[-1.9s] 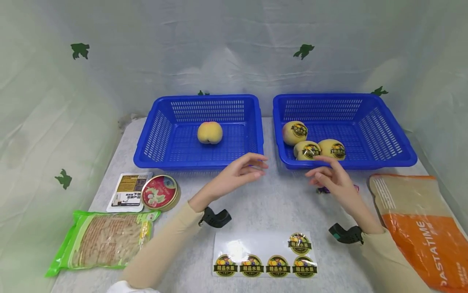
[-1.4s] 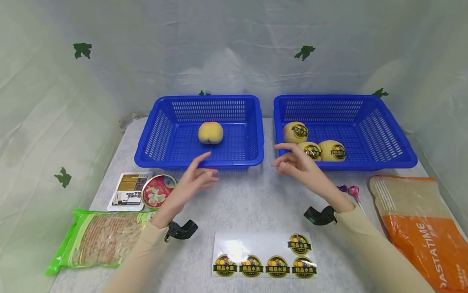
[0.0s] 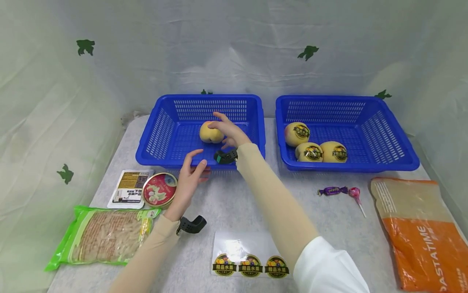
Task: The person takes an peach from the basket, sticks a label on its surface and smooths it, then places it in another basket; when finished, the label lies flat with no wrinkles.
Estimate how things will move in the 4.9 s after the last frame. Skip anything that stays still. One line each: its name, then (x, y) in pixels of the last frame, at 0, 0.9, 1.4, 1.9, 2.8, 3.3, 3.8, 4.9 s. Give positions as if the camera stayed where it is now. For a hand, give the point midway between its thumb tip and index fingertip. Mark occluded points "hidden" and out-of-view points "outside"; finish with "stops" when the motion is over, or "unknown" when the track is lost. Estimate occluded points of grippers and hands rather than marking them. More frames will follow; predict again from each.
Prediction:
yellow peach: (211, 132) (210, 130) (217, 116) (243, 127) (272, 177) (273, 194) (263, 200) (260, 203)
left hand: (197, 155) (197, 156) (197, 156) (197, 156) (197, 156) (198, 157) (197, 157) (220, 184)
right hand: (205, 120) (205, 125) (215, 109) (237, 116) (268, 169) (266, 188) (251, 204) (276, 201)

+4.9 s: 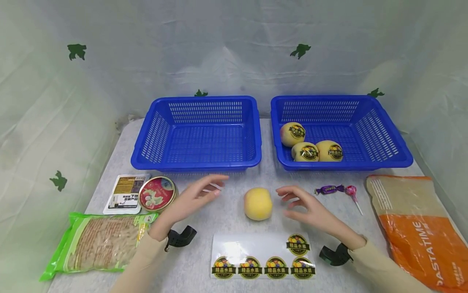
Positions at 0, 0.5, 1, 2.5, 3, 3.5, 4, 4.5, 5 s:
round black and gold fruit sticker: (298, 245) (298, 245) (296, 240) (277, 210) (262, 203) stops
left hand: (218, 186) (272, 264) (271, 264) (270, 260) (250, 221) (246, 204) (251, 203) (250, 202) (247, 198)
right hand: (274, 202) (282, 226) (284, 232) (271, 198) (254, 192) (252, 191) (253, 189) (253, 192) (254, 194)

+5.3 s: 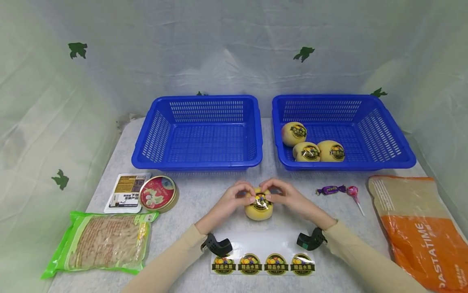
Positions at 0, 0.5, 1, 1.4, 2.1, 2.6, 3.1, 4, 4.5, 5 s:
right hand: (257, 194) (259, 198) (258, 202) (260, 200) (261, 200) (257, 200) (255, 202) (258, 201) (258, 203) (255, 204)

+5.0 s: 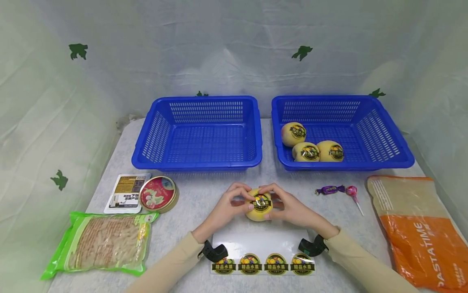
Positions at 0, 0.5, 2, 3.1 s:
yellow peach: (259, 204) (271, 204) (328, 115) (315, 132)
round black and gold fruit sticker: (262, 202) (274, 200) (332, 109) (315, 127)
left hand: (246, 203) (253, 181) (286, 160) (287, 161)
right hand: (255, 204) (268, 200) (326, 109) (313, 126)

